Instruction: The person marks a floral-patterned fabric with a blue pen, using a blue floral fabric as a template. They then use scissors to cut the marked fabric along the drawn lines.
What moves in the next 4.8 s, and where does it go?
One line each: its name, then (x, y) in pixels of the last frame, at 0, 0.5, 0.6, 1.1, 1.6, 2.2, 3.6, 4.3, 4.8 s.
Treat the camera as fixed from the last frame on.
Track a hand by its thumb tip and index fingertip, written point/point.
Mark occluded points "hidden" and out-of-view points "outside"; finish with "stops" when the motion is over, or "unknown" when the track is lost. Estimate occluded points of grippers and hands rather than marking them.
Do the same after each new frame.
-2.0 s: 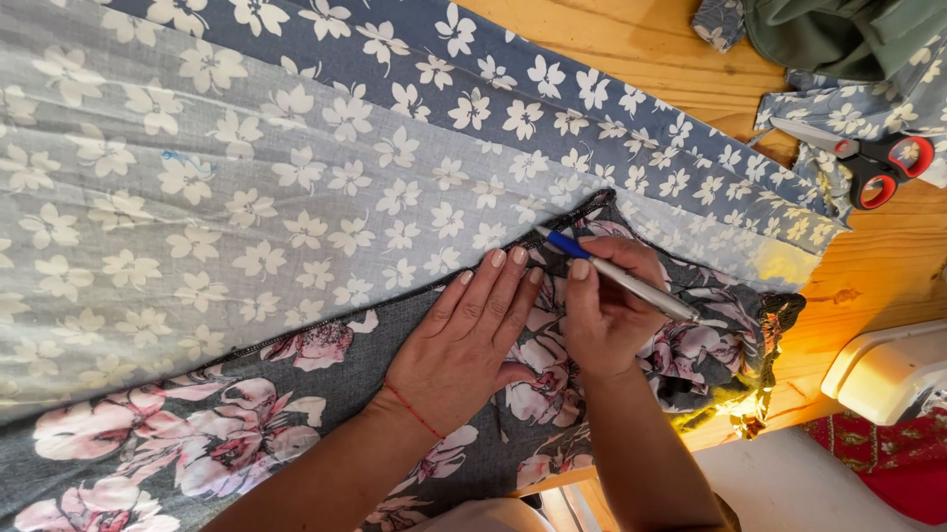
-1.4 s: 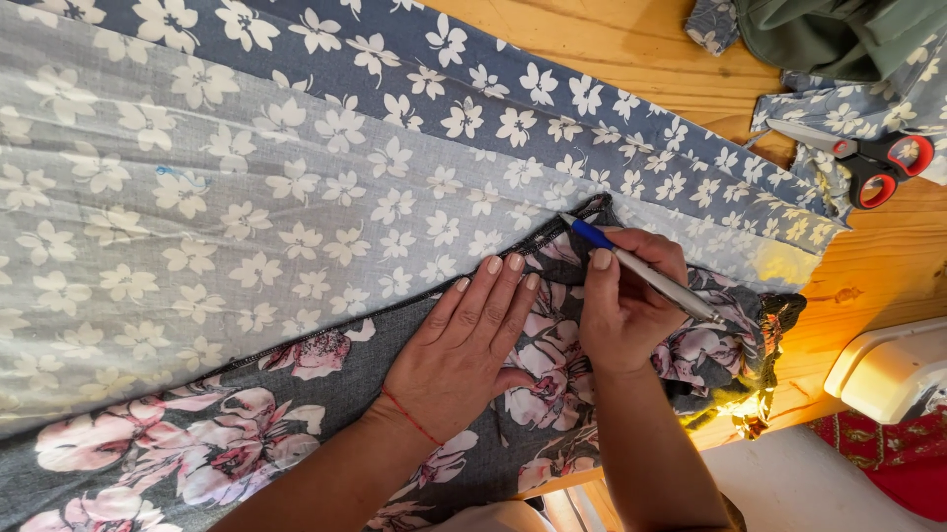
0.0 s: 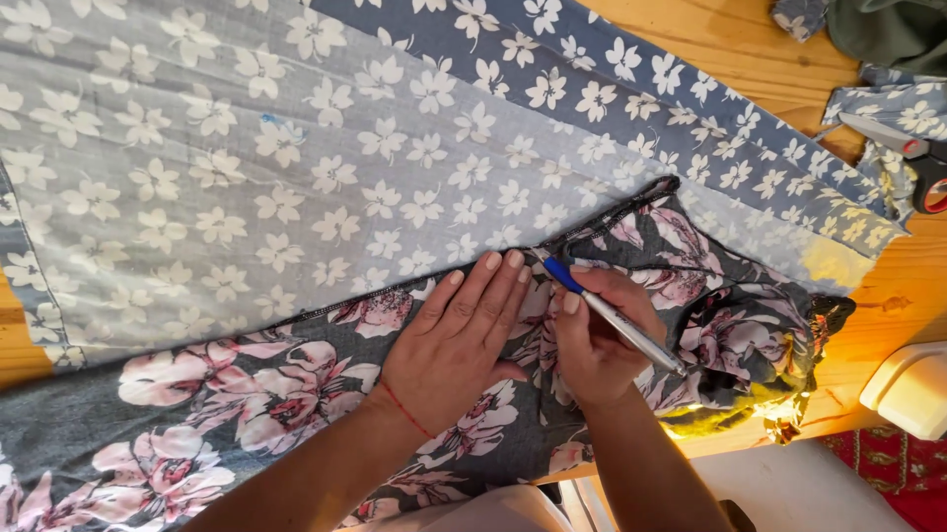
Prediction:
blue and silver pen: (608, 312) (601, 304) (617, 303) (646, 287) (677, 342) (545, 377) (514, 336) (549, 324) (565, 319)
left hand: (526, 375)/(528, 275) (533, 371)/(530, 271) (534, 371)/(530, 273) (533, 370)/(531, 275) (527, 379)/(530, 283) (379, 444)/(350, 331) (371, 425)/(353, 326) stops
right hand: (577, 298)/(583, 277) (569, 291)/(573, 269) (582, 283)/(597, 270) (616, 269)/(629, 257) (647, 318)/(664, 303) (519, 363)/(528, 339) (489, 318)/(502, 305) (526, 302)/(539, 294) (545, 295)/(558, 288)

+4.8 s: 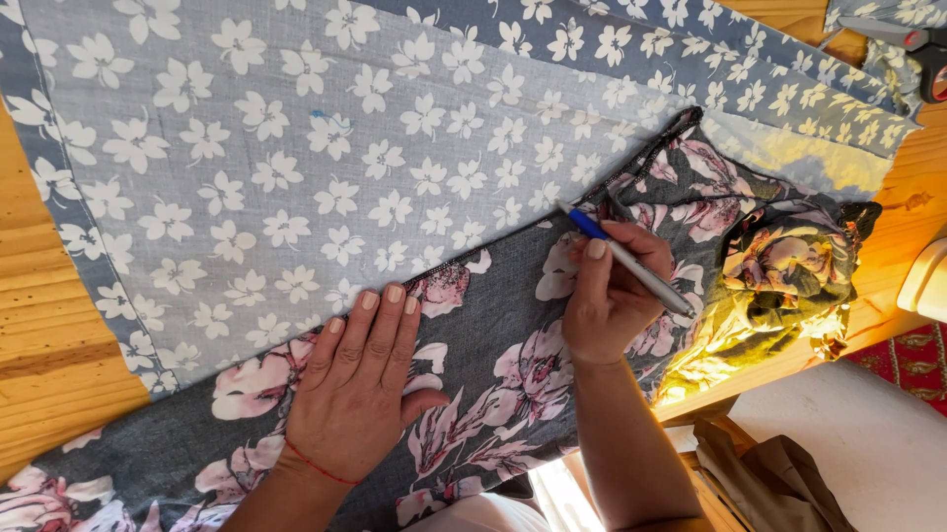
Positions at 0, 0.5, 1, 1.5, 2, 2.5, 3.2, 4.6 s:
blue and silver pen: (626, 259) (629, 261) (609, 270) (606, 273) (574, 291) (544, 309) (552, 305) (443, 367)
left hand: (455, 394)/(418, 304) (453, 393)/(418, 302) (454, 394)/(419, 303) (453, 395)/(418, 303) (454, 396)/(420, 307) (455, 395)/(420, 304) (368, 449)/(312, 353) (300, 482)/(242, 391)
right hand: (602, 239)/(612, 230) (605, 241)/(615, 233) (583, 252)/(596, 241) (583, 253)/(594, 243) (549, 274)/(560, 259) (515, 292)/(525, 277) (526, 287)/(541, 274) (414, 346)/(418, 342)

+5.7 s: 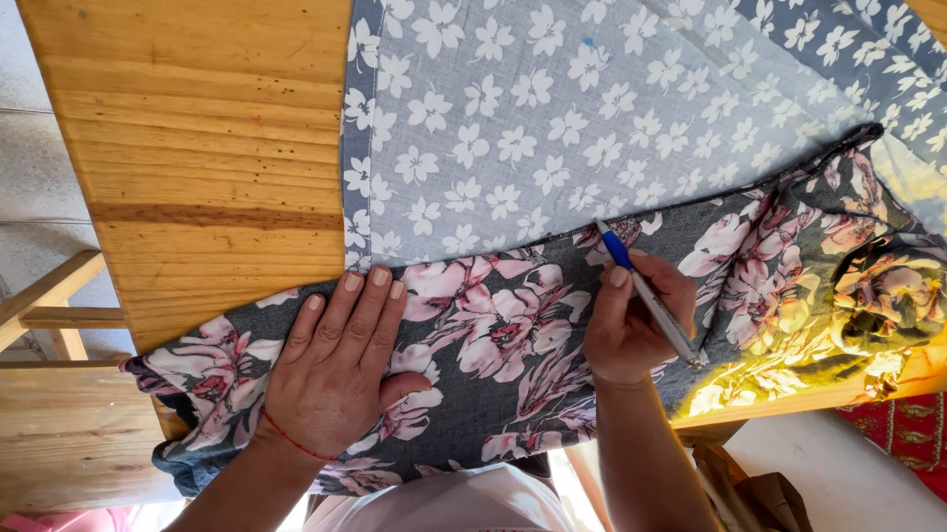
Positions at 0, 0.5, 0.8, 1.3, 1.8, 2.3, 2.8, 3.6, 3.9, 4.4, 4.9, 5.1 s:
blue and silver pen: (650, 296) (593, 312) (600, 305) (611, 311) (623, 303) (626, 301) (571, 322) (473, 333) (471, 334) (440, 335) (425, 343) (421, 346)
left hand: (433, 382)/(405, 291) (432, 384)/(404, 291) (432, 384)/(403, 289) (431, 385)/(405, 291) (432, 384)/(404, 290) (430, 385)/(403, 290) (432, 383)/(404, 290) (423, 385)/(392, 292) (420, 387)/(388, 296) stops
right hand: (625, 270)/(638, 264) (564, 287)/(573, 283) (575, 284)/(590, 271) (582, 287)/(590, 281) (599, 282)/(614, 270) (598, 277)/(619, 266) (543, 294)/(549, 291) (441, 314)/(451, 292) (439, 318)/(452, 298) (406, 314)/(412, 297) (391, 327)/(394, 303) (387, 331)/(393, 307)

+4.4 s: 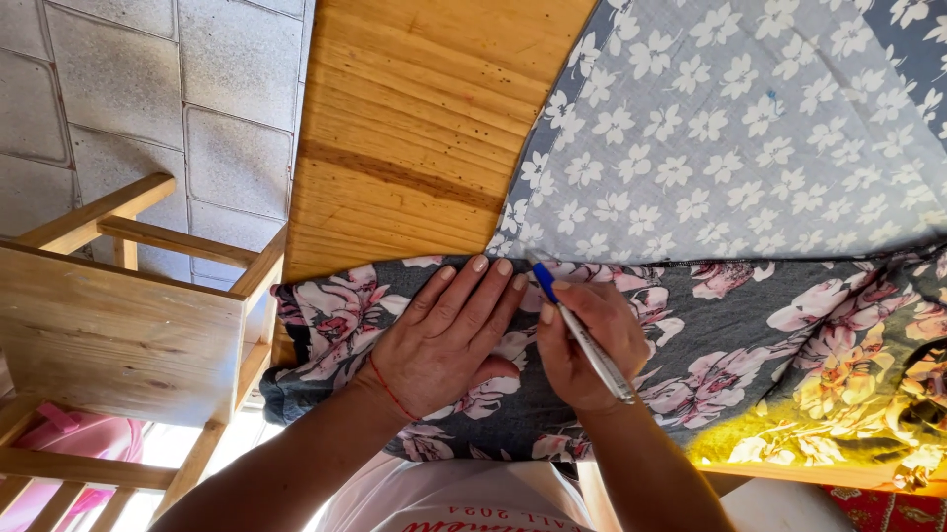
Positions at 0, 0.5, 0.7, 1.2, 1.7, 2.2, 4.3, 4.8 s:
blue and silver pen: (580, 331) (568, 335) (566, 336) (562, 325) (553, 312) (743, 462) outside outside
dark garment with pink flowers: (669, 358) (669, 358) (669, 358) (669, 358) (669, 358) (669, 358) (687, 376) (709, 483)
left hand: (531, 374)/(524, 285) (530, 370)/(523, 284) (528, 370)/(519, 287) (529, 362)/(521, 286) (528, 362)/(518, 286) (533, 371)/(528, 286) outside unknown
right hand: (550, 305)/(559, 291) (540, 314)/(547, 293) (539, 316)/(549, 297) (530, 300)/(537, 281) (520, 292)/(527, 275) (652, 394)/(656, 370) outside outside

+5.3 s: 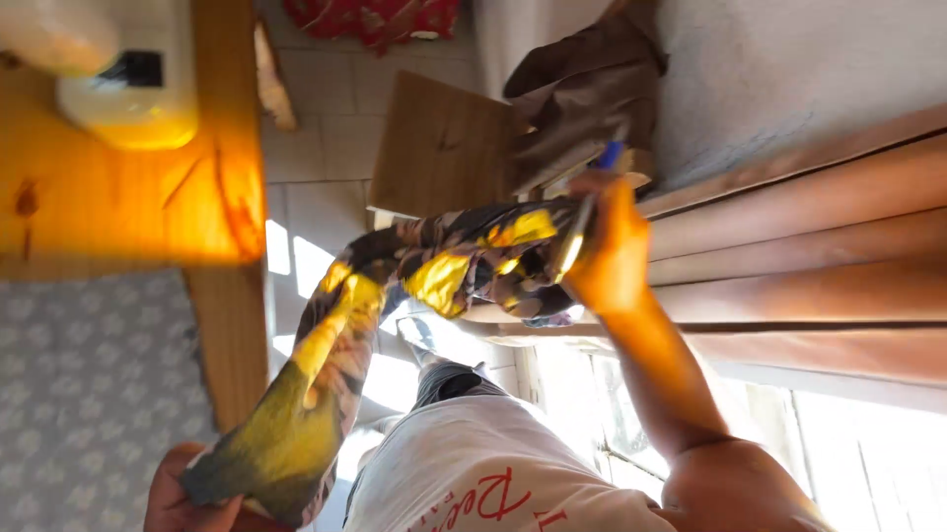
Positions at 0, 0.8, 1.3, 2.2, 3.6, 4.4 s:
blue and silver pen: (586, 214) (582, 93) (43, 252) (18, 252) (18, 252) (1, 176)
dark garment with pink flowers: (377, 273) (538, 185) (538, 185) hidden hidden hidden
left hand: (242, 485)/(224, 470) (377, 298)/(371, 277) outside (98, 405)/(64, 407) (113, 265)/(13, 308) (113, 201)/(12, 227)
right hand: (557, 226)/(577, 192) (583, 83)/(566, 71) (73, 250)/(104, 224) outside outside outside

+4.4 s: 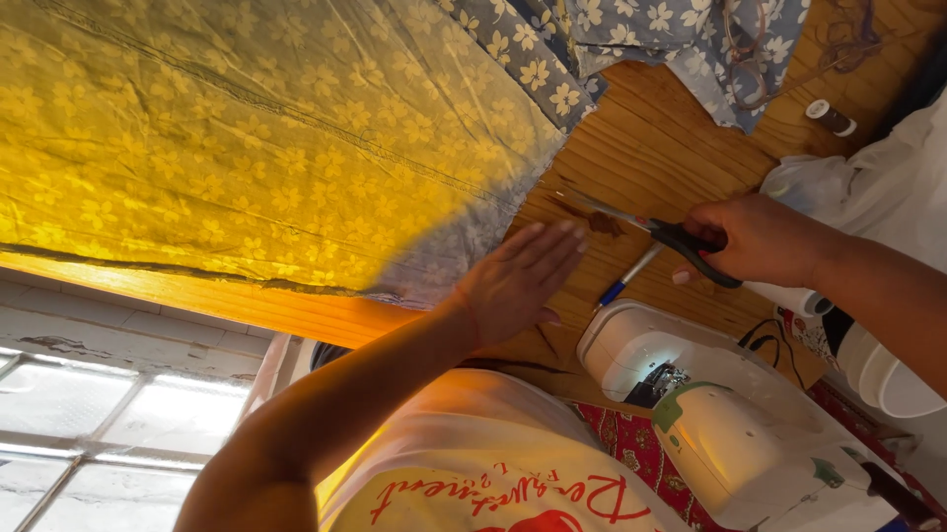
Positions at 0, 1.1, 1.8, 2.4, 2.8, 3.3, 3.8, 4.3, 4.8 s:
red and black scissors: (651, 226) (585, 210) (582, 210) (574, 200) (564, 197) (559, 190) (552, 182) (538, 172) (529, 161)
left hand: (561, 320)/(586, 247) (509, 290)/(515, 197) stops
right hand: (675, 284)/(698, 258) (592, 263)/(608, 242) (592, 259)/(612, 247) (578, 250)/(602, 238) (570, 249)/(594, 240) (563, 243)/(591, 238) (552, 237)/(584, 231) (539, 232)/(570, 225) (532, 219)/(560, 215)

